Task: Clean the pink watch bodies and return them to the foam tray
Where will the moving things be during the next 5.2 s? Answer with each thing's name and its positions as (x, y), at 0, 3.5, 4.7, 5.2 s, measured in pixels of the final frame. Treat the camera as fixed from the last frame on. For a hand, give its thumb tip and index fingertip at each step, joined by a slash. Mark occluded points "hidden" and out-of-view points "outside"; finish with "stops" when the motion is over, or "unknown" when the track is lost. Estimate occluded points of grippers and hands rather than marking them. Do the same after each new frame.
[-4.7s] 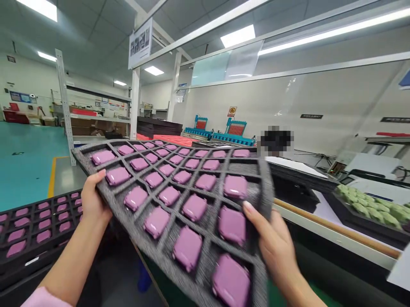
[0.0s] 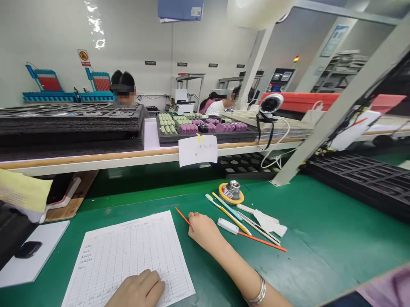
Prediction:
teal and yellow pen: (228, 207) (195, 220) (200, 222) (202, 219)
short orange stick: (186, 220) (223, 216) stops
right hand: (186, 225)/(190, 221) (171, 222)/(186, 228) (176, 225)/(188, 230) (177, 213)/(189, 223)

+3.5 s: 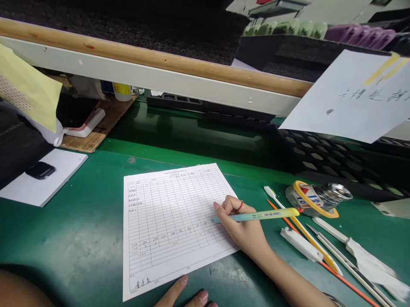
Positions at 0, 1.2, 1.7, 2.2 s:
teal and yellow pen: (256, 216) (264, 222) (279, 222) (266, 224)
right hand: (212, 203)/(233, 219) (216, 208)/(236, 222) (229, 195)/(242, 215) (235, 187)/(231, 188)

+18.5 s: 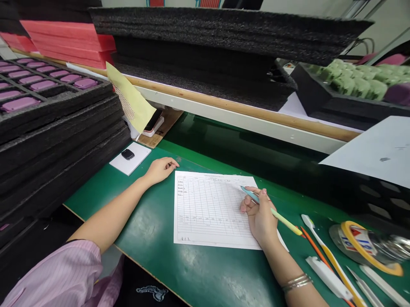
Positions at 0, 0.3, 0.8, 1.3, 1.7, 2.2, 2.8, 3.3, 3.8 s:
teal and yellow pen: (271, 211) (270, 210) (268, 210) (268, 210) (267, 210) (266, 210) (266, 210) (282, 214) (270, 202)
right hand: (263, 186)/(246, 188) (255, 187)/(245, 189) (251, 188)/(243, 189) (251, 188)/(242, 189) (250, 187)/(242, 189) (249, 188)/(241, 190) (248, 188)/(240, 190) (247, 186)/(245, 195) (240, 186)/(240, 189)

